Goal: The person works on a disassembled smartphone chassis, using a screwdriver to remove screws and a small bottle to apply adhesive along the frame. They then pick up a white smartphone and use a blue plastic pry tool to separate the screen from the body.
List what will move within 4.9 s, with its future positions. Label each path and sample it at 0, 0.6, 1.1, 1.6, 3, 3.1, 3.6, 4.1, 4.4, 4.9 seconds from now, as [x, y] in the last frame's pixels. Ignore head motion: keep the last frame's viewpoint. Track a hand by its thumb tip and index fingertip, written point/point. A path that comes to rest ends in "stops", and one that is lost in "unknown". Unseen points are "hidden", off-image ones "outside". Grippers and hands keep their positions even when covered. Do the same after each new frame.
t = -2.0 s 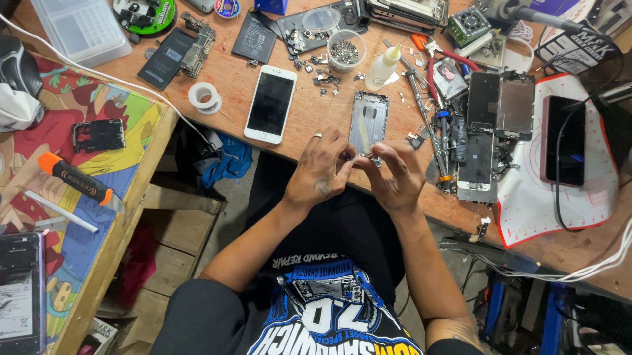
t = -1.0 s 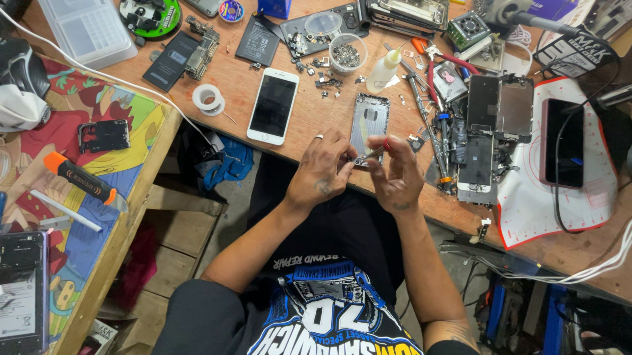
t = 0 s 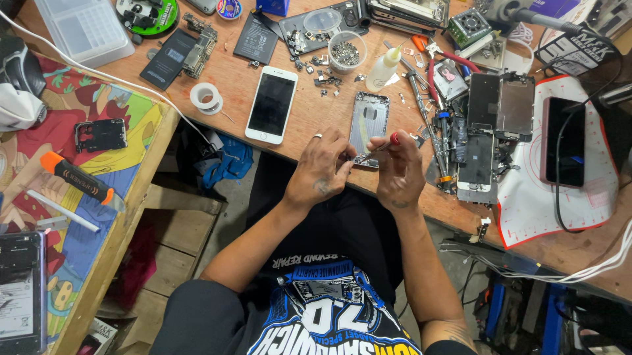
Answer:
red-capped screwdriver: [380, 147] [389, 149] [401, 149] [410, 147] [407, 146] [407, 144] [413, 142] [395, 151] [401, 150] [403, 152]
left hand: [350, 165]/[352, 156] [350, 167]/[352, 156] [360, 163]/[359, 160] [348, 59]/[345, 58] [364, 167]/[359, 158] [363, 167]/[359, 159] [364, 168]/[359, 153] [365, 167]/[356, 159] [365, 168]/[357, 149] [355, 144]/[351, 114]
right hand: [377, 155]/[397, 133] [383, 154]/[416, 134] [392, 152]/[433, 136] [399, 149]/[441, 134] [398, 151]/[431, 131] [397, 150]/[430, 130] [392, 141]/[400, 129] [385, 151]/[391, 151] [388, 147]/[399, 150] [388, 150]/[397, 150]

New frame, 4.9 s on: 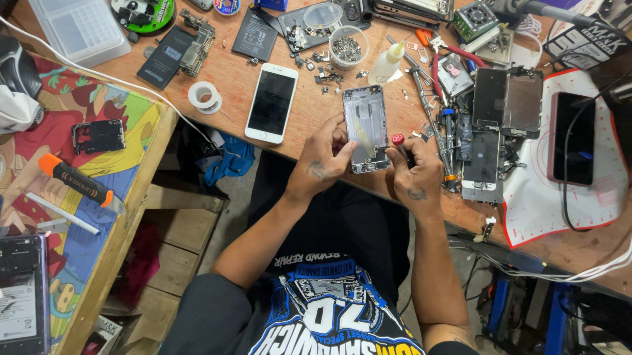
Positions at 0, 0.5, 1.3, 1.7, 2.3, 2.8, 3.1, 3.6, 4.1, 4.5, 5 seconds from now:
gray phone chassis: [366, 129] [368, 127] [367, 127] [366, 126] [362, 127] [360, 127] [359, 124] [359, 120] stops
red-capped screwdriver: [404, 151] [399, 150] [400, 148] [407, 136] [403, 136] [402, 146] stops
small translucent bottle with yellow nozzle: [386, 64] [386, 64] [386, 64] [386, 64] [386, 64] [386, 64] [388, 68] [416, 124] [418, 131] stops
left hand: [356, 143]/[351, 112] [357, 140]/[353, 124] [356, 141]/[353, 127] [355, 140]/[353, 125] [354, 137]/[351, 124] [351, 136]/[350, 122] [349, 133]/[347, 119] [347, 127]/[348, 109] stops
right hand: [389, 149]/[398, 148] [385, 149]/[393, 145] [386, 147]/[393, 148] [401, 135]/[404, 120] [395, 133]/[401, 122] [375, 87]/[412, 28] [372, 76]/[388, 50] [415, 132]/[418, 111] [431, 138]/[420, 121] [434, 139]/[417, 123] [429, 137]/[415, 123]

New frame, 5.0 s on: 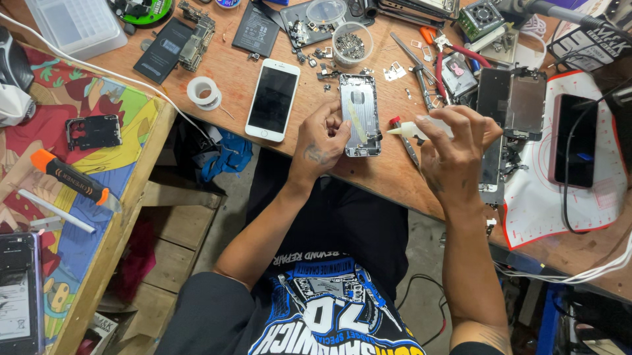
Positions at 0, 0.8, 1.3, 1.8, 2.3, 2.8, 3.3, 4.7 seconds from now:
small translucent bottle with yellow nozzle: [423, 129] [424, 123] [418, 130] [408, 132] [401, 135] [418, 133] [428, 136] [422, 140]
right hand: [432, 136]/[418, 121] [434, 132]/[420, 120] [426, 137]/[414, 123] [411, 139]/[403, 124] [406, 144]/[395, 128] [426, 139]/[415, 123] [438, 143]/[424, 129] [425, 149]/[418, 136]

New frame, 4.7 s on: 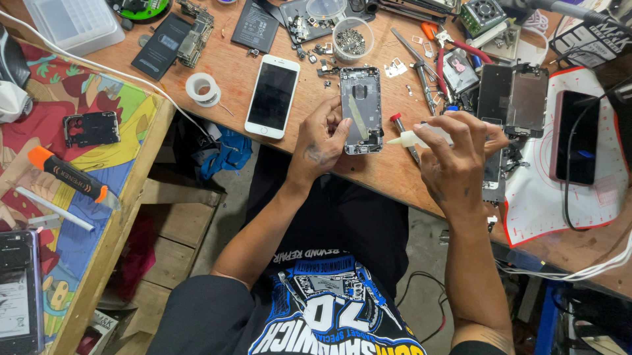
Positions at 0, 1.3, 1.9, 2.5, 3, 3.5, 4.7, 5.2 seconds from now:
small translucent bottle with yellow nozzle: [423, 137] [408, 121] stops
left hand: [351, 120]/[349, 96] [341, 121]/[334, 94] [347, 128]/[341, 108] [361, 134]/[345, 118] [361, 137]/[345, 114] [362, 137]/[346, 117] stops
right hand: [425, 147]/[418, 133] [387, 130]/[420, 111] [378, 141]/[383, 136] [383, 136]/[390, 137] stops

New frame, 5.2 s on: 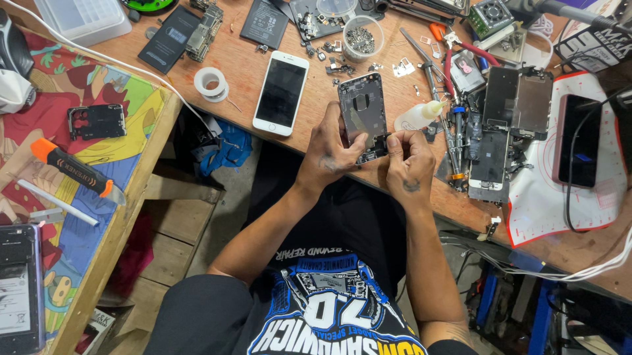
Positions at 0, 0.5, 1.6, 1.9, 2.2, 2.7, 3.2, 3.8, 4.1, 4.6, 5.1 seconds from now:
gray phone chassis: [364, 117] [357, 112] [351, 107] [351, 108] [350, 109] [350, 108] [352, 109] [354, 107] stops
small translucent bottle with yellow nozzle: [418, 117] [418, 117] [436, 160] [430, 161] [427, 160] [428, 157] [431, 110] [417, 102] stops
left hand: [365, 135]/[353, 120] [361, 127]/[349, 112] [354, 115]/[344, 112] [354, 115]/[344, 111] [354, 115]/[344, 111] [353, 116]/[345, 111] [354, 117]/[347, 111] [356, 117]/[345, 111] [358, 119]/[347, 110] [362, 121]/[348, 113] [362, 123]/[349, 114]
right hand: [390, 135]/[392, 139] [419, 126]/[461, 101] [419, 168]/[430, 139] [415, 170]/[424, 139] [413, 166]/[422, 136] [415, 166]/[423, 135] [415, 113]/[443, 95] [422, 120]/[431, 121] [383, 125]/[388, 117] [388, 122]/[393, 122] [388, 123]/[392, 125]

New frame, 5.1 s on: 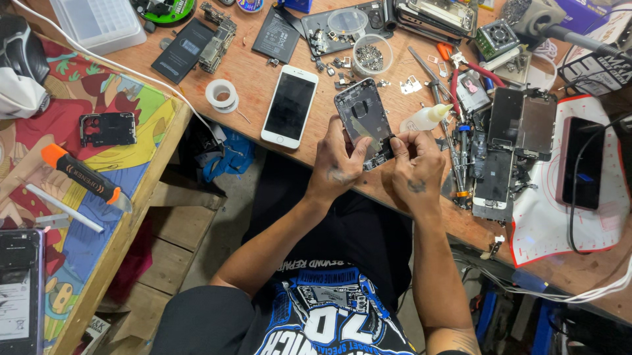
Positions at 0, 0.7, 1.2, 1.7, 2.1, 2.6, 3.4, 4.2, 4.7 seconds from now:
left hand: [369, 138]/[357, 128] [369, 139]/[357, 128] [369, 139]/[358, 126] [368, 137]/[356, 126] [369, 138]/[356, 126] [369, 138]/[356, 126] [370, 136]/[357, 126] [368, 132]/[359, 118] [411, 324]/[454, 314]

